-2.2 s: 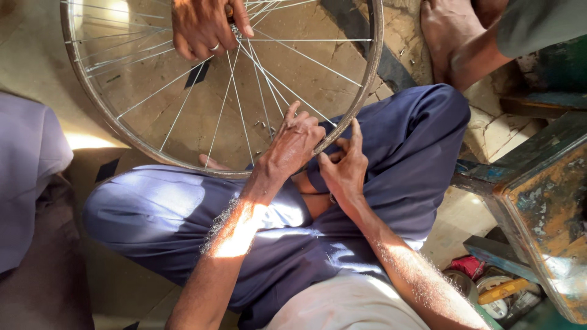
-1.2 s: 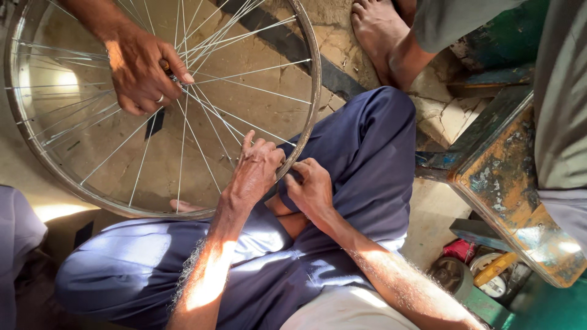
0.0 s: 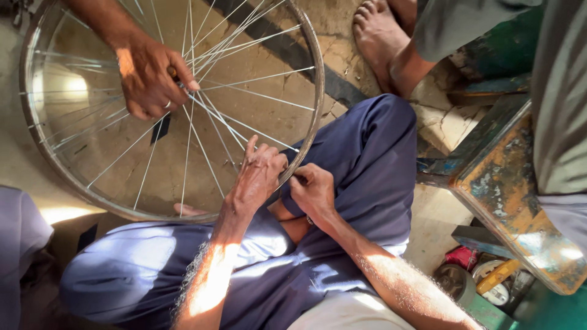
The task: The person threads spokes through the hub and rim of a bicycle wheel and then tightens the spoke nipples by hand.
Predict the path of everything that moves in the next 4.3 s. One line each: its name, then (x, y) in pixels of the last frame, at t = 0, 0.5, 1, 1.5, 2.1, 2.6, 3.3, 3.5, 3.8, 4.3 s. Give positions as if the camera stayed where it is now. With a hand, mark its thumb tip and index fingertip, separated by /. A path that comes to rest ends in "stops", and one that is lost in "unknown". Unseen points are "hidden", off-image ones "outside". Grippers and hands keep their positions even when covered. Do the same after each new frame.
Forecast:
spoked metal bicycle wheel: (174, 90) (177, 98) (178, 106) (186, 114) (185, 108) (187, 109) (186, 106) (186, 109) (191, 107) (191, 112)
left hand: (276, 167)/(281, 167) (276, 167)/(279, 167) (277, 178)/(273, 172) (282, 167)/(273, 160) (274, 170)/(270, 150) (274, 169)/(270, 148) (277, 168)/(274, 147) stops

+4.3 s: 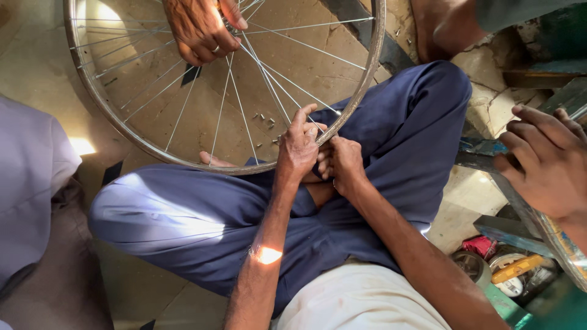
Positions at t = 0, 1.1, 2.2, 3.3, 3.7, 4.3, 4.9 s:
spoked metal bicycle wheel: (226, 46) (220, 41) (218, 43) (227, 53) (217, 54) (215, 81) (230, 85)
left hand: (312, 128)/(314, 106) (310, 128)/(312, 107) (309, 131)/(311, 108) (317, 138)/(322, 126) (322, 140)/(327, 118) (303, 125)/(283, 107) (320, 87)/(307, 75)
right hand: (332, 136)/(322, 144) (327, 139)/(319, 141) (327, 144)/(324, 141) (295, 99)/(293, 96) (293, 60)/(287, 61) (305, 63)/(293, 67) (323, 65)/(313, 66)

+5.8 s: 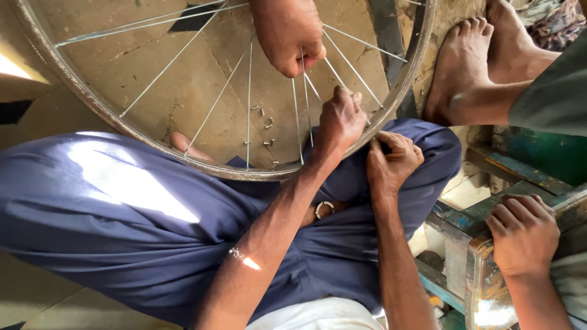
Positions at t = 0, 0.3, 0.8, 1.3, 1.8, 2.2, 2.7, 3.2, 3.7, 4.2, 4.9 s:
spoked metal bicycle wheel: (229, 57) (232, 59) (238, 66) (246, 72) (244, 79) (245, 80) (245, 79) (242, 69) (237, 68) (238, 47) outside
left hand: (359, 95)/(349, 98) (367, 91)/(363, 102) (372, 94)/(370, 108) (376, 92)/(375, 107) (375, 102)/(370, 103) (375, 104)/(371, 104) (373, 108)/(367, 103) (360, 102)/(352, 103) (357, 102)/(349, 105) (359, 113)/(353, 114) (372, 115)/(372, 108)
right hand: (374, 136)/(377, 135) (382, 136)/(386, 132) (379, 140)/(381, 132) (384, 136)/(386, 132) (384, 135)/(385, 130) (384, 138)/(403, 136) (381, 138)/(405, 129) (375, 134)/(394, 125) (373, 133)/(398, 118) (375, 142)/(396, 121) (379, 145)/(395, 111)

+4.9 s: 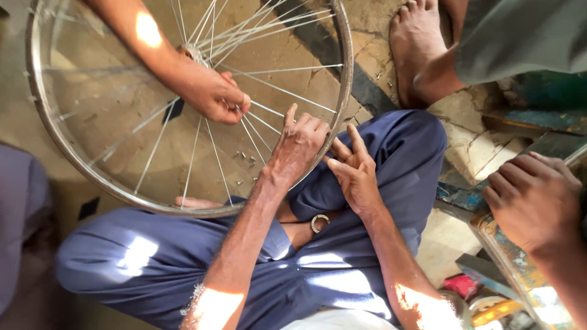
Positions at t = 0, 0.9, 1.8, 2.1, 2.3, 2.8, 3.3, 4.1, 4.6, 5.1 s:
spoked metal bicycle wheel: (191, 69) (198, 64) (192, 68) (193, 84) (194, 85) (191, 85) (188, 79) (199, 82) (190, 80) (201, 92)
right hand: (331, 163)/(349, 125) (323, 166)/(341, 127) (318, 160)/(339, 128) (319, 163)/(335, 131) (318, 164)/(333, 131) (318, 164)/(331, 131) (319, 164)/(334, 129) (322, 165)/(334, 129) (325, 168)/(336, 127) (333, 154)/(353, 123)

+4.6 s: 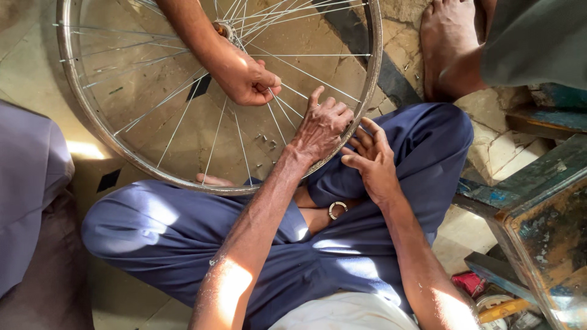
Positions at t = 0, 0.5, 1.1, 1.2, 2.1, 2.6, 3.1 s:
spoked metal bicycle wheel: (220, 55) (229, 69) (223, 73) (220, 73) (227, 89) (226, 95) (230, 108)
left hand: (348, 122)/(348, 120) (347, 120)/(346, 118) (335, 170)/(324, 144) (333, 171)/(324, 146) (306, 123)/(294, 124) (310, 130)/(301, 124) (316, 145)/(303, 127)
right hand: (346, 157)/(361, 118) (356, 144)/(381, 114) (260, 144)/(258, 144) (254, 134)/(254, 136) (339, 176)/(337, 172) (333, 174)/(335, 168) (331, 170)/(334, 165)

